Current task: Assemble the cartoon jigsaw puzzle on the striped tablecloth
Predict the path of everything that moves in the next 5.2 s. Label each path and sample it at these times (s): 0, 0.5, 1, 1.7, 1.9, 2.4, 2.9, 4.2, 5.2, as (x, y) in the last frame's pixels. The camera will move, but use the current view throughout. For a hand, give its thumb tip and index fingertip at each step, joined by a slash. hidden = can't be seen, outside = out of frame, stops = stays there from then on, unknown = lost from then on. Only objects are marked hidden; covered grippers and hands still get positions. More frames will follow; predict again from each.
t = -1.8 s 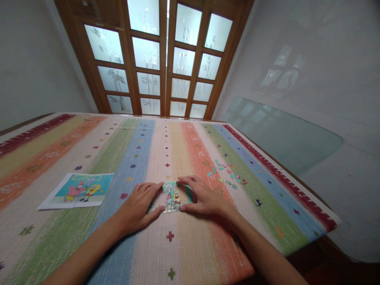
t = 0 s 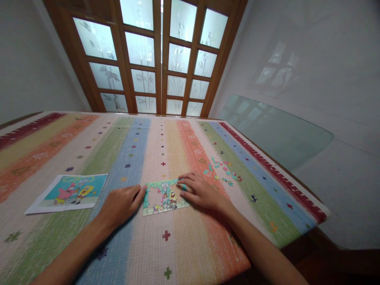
yellow puzzle piece: (216, 177) (216, 178) (217, 178) (215, 179) (214, 179) (215, 179) (214, 178) (213, 184) (176, 192)
right hand: (181, 193)/(177, 187) (198, 178)/(196, 180) (220, 180)/(216, 179) (218, 181)/(214, 178) (216, 180)/(215, 179) (218, 180)/(214, 179) (218, 179)/(214, 179) (213, 187)/(214, 183) (178, 194)/(177, 193)

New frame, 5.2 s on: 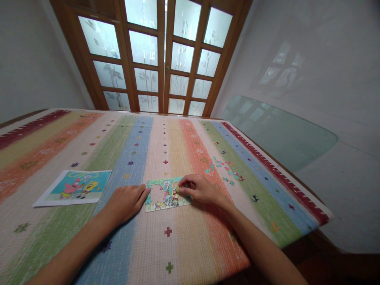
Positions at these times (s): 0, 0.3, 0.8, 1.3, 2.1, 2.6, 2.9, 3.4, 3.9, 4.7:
teal patterned puzzle piece: (226, 180) (226, 180) (226, 180) (226, 180) (226, 180) (226, 180) (226, 180) (226, 180) (225, 179) (194, 185)
right hand: (180, 192)/(179, 191) (180, 190)/(180, 191) (180, 190)/(179, 193) (179, 190)/(179, 192) (182, 187)/(180, 190) (183, 190)/(181, 193) (183, 189)/(181, 192) (196, 179)/(194, 182) (228, 181)/(226, 181) (194, 188)/(194, 187)

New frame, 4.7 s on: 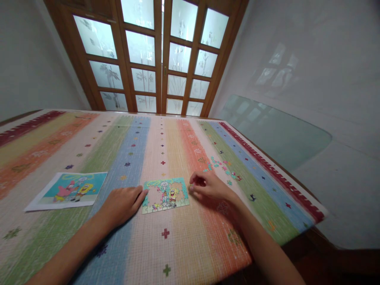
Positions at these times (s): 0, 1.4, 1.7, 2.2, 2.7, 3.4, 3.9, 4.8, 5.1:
teal patterned puzzle piece: (191, 185) (176, 196) stops
right hand: (192, 189)/(191, 187) (178, 196)/(177, 198) (179, 199)/(177, 200) (181, 196)/(177, 192) (179, 201)/(177, 197) (176, 198)/(177, 198) (191, 185)/(188, 187) (234, 186)/(229, 183) (231, 187)/(227, 184)

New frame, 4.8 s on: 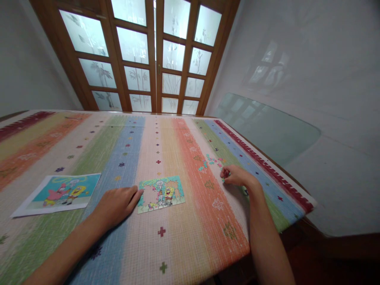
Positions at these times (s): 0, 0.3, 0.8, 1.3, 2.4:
teal puzzle piece: (223, 180) (221, 180) (211, 182) (206, 184) (206, 182)
left hand: (140, 192)/(134, 200) (140, 193)/(134, 200) (140, 192)/(134, 201) (141, 192)/(134, 201) (140, 203)/(140, 192)
right hand: (229, 182)/(224, 179) (226, 183)/(222, 181) (215, 187)/(213, 183) (211, 189)/(208, 186) (208, 187)/(206, 185)

